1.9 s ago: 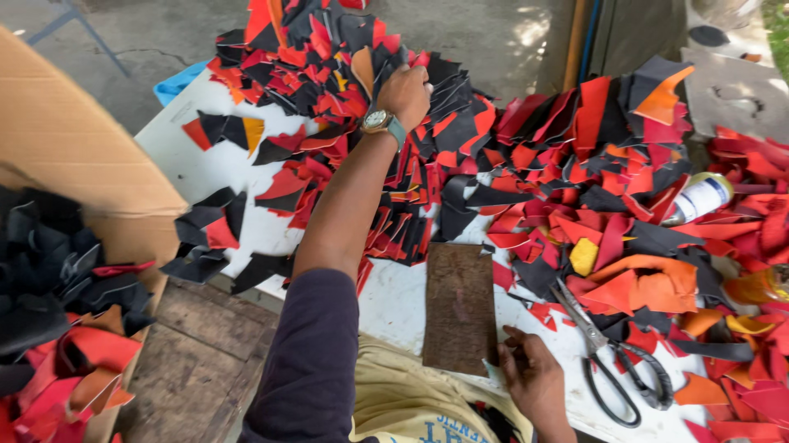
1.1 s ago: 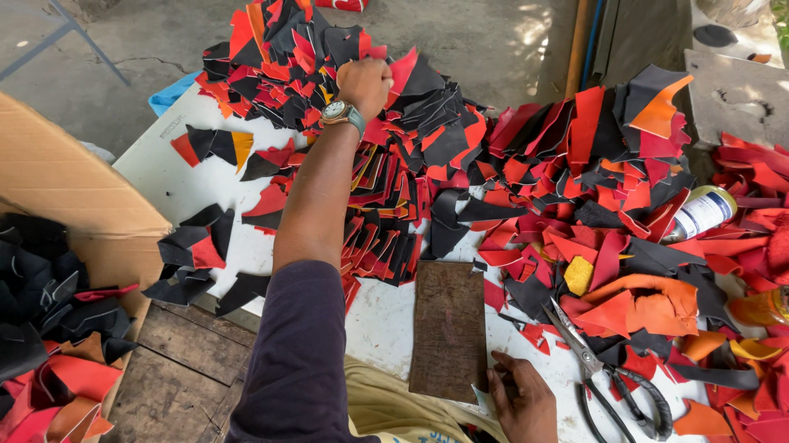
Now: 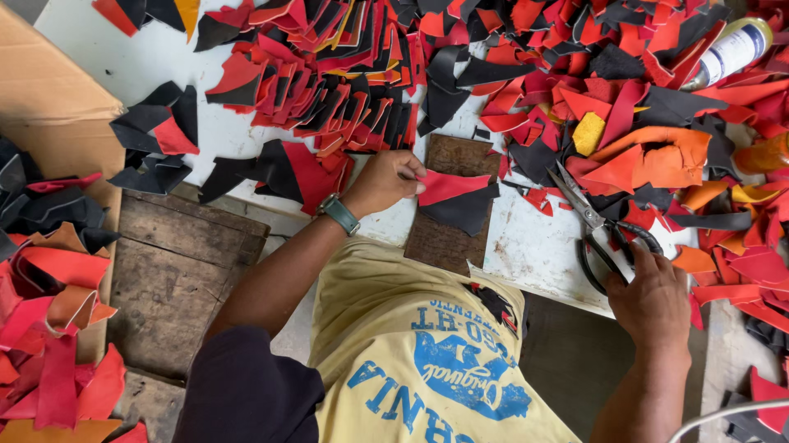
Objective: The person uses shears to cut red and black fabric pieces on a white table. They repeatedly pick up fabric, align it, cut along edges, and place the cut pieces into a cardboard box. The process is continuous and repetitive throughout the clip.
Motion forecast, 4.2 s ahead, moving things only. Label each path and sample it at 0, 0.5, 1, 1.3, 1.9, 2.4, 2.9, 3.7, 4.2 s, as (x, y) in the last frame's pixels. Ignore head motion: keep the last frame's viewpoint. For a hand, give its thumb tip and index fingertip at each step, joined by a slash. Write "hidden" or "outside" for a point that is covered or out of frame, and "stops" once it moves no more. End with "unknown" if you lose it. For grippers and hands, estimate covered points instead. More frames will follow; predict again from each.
black-handled metal shears: (594, 221) (600, 232) (621, 225) (577, 196) (605, 216) (576, 194) (577, 175) (514, 274) (509, 274)
triangular red and black fabric piece: (456, 199) (455, 203) (469, 198) (470, 193) (458, 201) (482, 196) (503, 192) (479, 210) (474, 212)
left hand: (423, 189)/(421, 176) (422, 186)/(422, 175) (430, 184)/(427, 174) (430, 175)/(429, 165) (424, 183)/(424, 174) (443, 176)/(442, 167) (491, 217)/(502, 193) (483, 209)/(504, 196) (476, 210)/(500, 201)
right hand: (615, 274)/(640, 243) (615, 274)/(632, 250) (544, 263)/(560, 253) (507, 223)/(524, 214) (542, 238)/(548, 232) (506, 217)/(532, 215) (499, 211)/(527, 201) (491, 308)/(492, 294) (483, 304)/(491, 304)

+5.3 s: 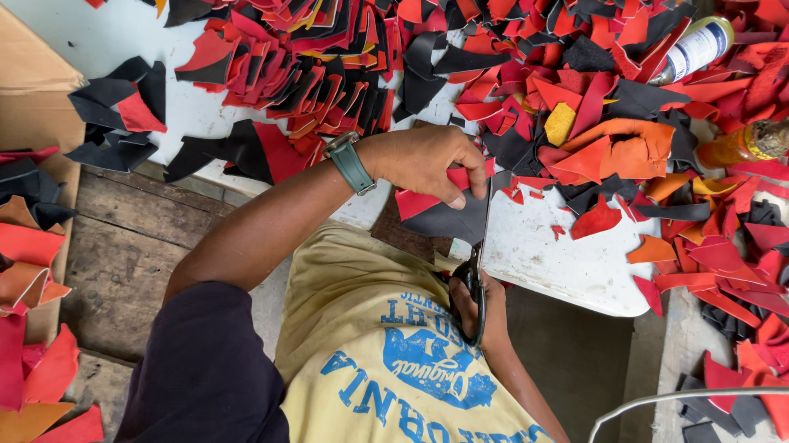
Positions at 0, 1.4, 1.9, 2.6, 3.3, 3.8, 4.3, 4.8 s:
black-handled metal shears: (475, 268) (575, 223) stops
triangular red and black fabric piece: (446, 209) (421, 198) (416, 206) (425, 191) (421, 186) (417, 199) (420, 190) (423, 186)
left hand: (454, 209)/(474, 195) (423, 190)/(437, 183) (424, 198)/(444, 191) (407, 176)/(411, 161) (401, 169)/(412, 158) (392, 178)/(406, 166) (399, 166)/(393, 156) (401, 161)/(392, 152)
right hand: (454, 280)/(455, 289) (582, 260)/(619, 233) (477, 280)/(473, 267) (425, 229)/(439, 202) (420, 215)/(438, 179) (408, 252)/(434, 204) (415, 242)/(433, 196) (413, 242)/(429, 195)

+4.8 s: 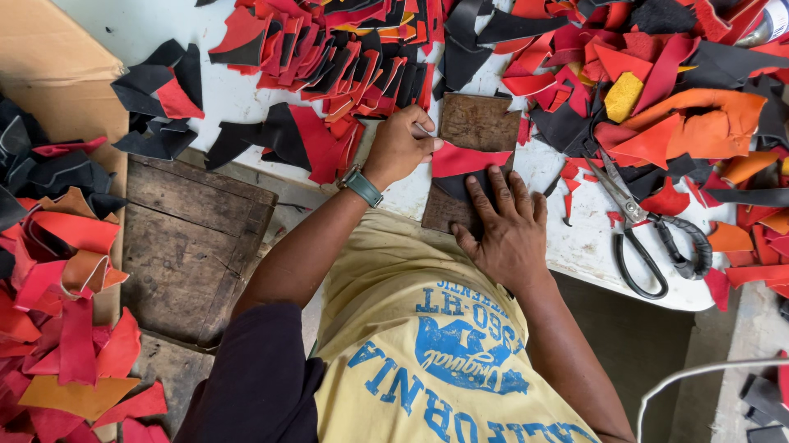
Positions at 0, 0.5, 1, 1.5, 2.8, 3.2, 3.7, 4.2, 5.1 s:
triangular red and black fabric piece: (464, 169) (467, 168) (483, 176) (487, 172) (484, 176) (482, 177) (482, 181) (486, 176) (484, 172)
red fabric strip: hidden hidden hidden hidden (517, 97) (524, 123) (522, 118) (541, 105) (534, 114)
left hand: (440, 142)/(430, 132) (452, 151)/(450, 143) (488, 196)/(492, 159) (479, 194)/(488, 154) (473, 202)/(484, 163) (473, 202)/(486, 160) (473, 202)/(486, 161) (478, 209)/(487, 161) (486, 200)/(496, 174)
right hand: (453, 228)/(471, 179) (452, 227)/(460, 181) (498, 244)/(510, 213) (496, 243)/(507, 211) (514, 100)/(524, 81) (573, 105)/(572, 85) (600, 95)/(617, 74) (540, 129)/(538, 130) (551, 142)/(548, 125)

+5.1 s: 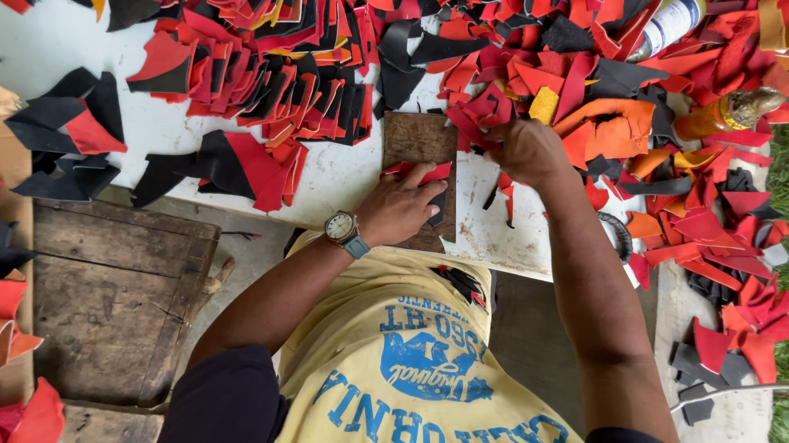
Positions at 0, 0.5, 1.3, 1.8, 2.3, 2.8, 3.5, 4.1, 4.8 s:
black-handled metal shears: (608, 228) (608, 228) (608, 228) (575, 220) (563, 214) (546, 211) (538, 210) (525, 209) (534, 208)
triangular red and black fabric piece: (430, 185) (435, 181) (448, 182) stops
red fabric strip: (470, 127) (492, 143) (509, 191) (470, 130) (556, 86) (553, 84) (537, 112) (525, 109) (530, 141)
left hand: (436, 212)/(442, 185) (435, 212)/(442, 184) (476, 176)/(485, 174) (463, 156)/(470, 130) (538, 139)/(560, 95) (543, 136)/(562, 90) (523, 155)/(541, 120) (518, 147)/(534, 113) (519, 161)/(542, 123)
right hand: (488, 152)/(484, 137) (502, 169)/(502, 162) (533, 197)/(527, 186) (575, 272)/(594, 244) (497, 243)/(492, 233) (483, 229)/(484, 234) (480, 227)/(483, 229) (475, 233)/(475, 233) (485, 222)/(486, 229)

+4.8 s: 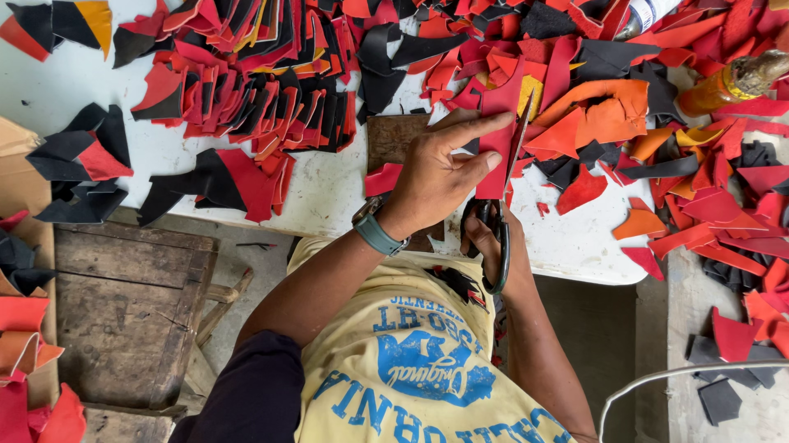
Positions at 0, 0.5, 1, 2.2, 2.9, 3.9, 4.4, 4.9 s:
black-handled metal shears: (502, 201) (504, 204) (520, 187) (528, 179) stops
triangular red and black fabric piece: (385, 181) (385, 181) (385, 181) (385, 181) (394, 189) stops
red fabric strip: (498, 133) (499, 146) (493, 147) (464, 172) (504, 179) (438, 197) stops
left hand: (491, 154)/(508, 114) (491, 166)/(508, 112) (487, 173)/(489, 114) (452, 165)/(466, 159) (400, 215)/(411, 200) (400, 209)/(420, 168) stops
right hand: (468, 218)/(473, 225) (469, 220)/(470, 225) (497, 205)/(491, 215) (548, 206)/(572, 170) (514, 195)/(526, 187) (444, 207)/(454, 200) stops

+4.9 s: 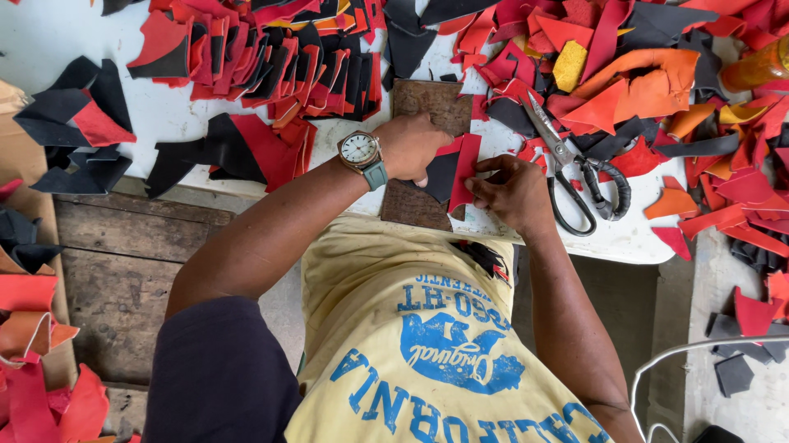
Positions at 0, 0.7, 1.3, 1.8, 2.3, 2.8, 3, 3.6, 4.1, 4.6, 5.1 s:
triangular red and black fabric piece: (443, 169) (443, 170) (466, 172) (459, 176) (448, 156) (412, 148) (158, 68) (151, 49) (149, 58) stops
red fabric strip: (465, 171) (464, 172) (489, 166) (483, 163) (460, 116) (416, 122) (166, 25) (149, 22) (144, 45) stops
rectangular orange-red and black fabric piece: hidden hidden hidden hidden hidden hidden hidden hidden outside outside (437, 151)
left hand: (421, 183)/(442, 145) (434, 175)/(436, 149) (470, 146)/(467, 138) (472, 144)/(455, 140) (454, 125)/(437, 122) (418, 132)/(419, 113) (196, 51)/(201, 27) (183, 46)/outside outside outside (400, 196)/(406, 180)
right hand: (470, 183)/(478, 174) (468, 182)/(477, 174) (501, 168)/(495, 147) (487, 164)/(476, 144) (479, 156)/(464, 138) (447, 160)/(455, 122) (491, 163)/(503, 126) (491, 192)/(491, 174) (475, 194)/(477, 174) (441, 212)/(439, 188) (459, 227)/(492, 197)

